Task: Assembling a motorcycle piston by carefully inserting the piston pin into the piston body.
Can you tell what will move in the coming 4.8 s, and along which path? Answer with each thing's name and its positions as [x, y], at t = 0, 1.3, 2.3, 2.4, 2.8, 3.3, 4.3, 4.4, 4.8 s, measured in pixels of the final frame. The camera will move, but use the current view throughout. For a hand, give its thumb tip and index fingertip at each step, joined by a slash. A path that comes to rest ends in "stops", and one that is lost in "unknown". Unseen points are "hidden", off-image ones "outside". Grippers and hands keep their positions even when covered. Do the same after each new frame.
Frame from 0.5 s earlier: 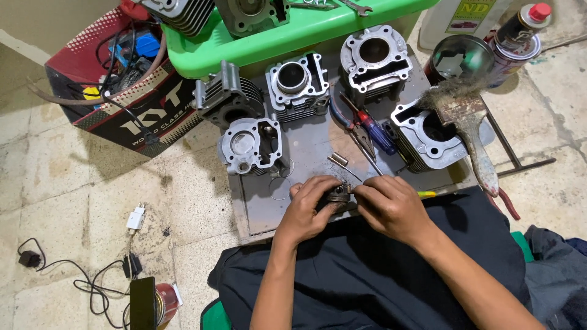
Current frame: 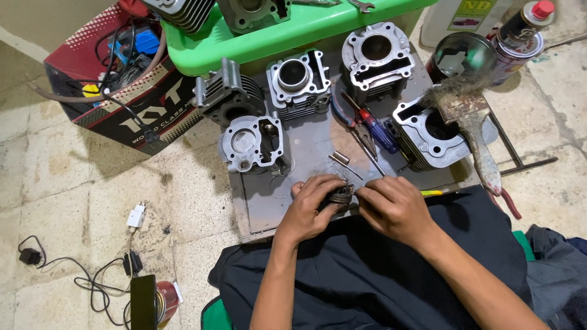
left hand: [339, 205]/[345, 184] [341, 200]/[343, 175] [340, 197]/[338, 168] stops
right hand: [355, 201]/[358, 192] [354, 197]/[356, 190] [357, 192]/[348, 181] [356, 197]/[348, 185] [357, 199]/[350, 187] [358, 196]/[351, 185] [354, 199]/[346, 189] [355, 198]/[347, 188] [357, 191]/[351, 185]

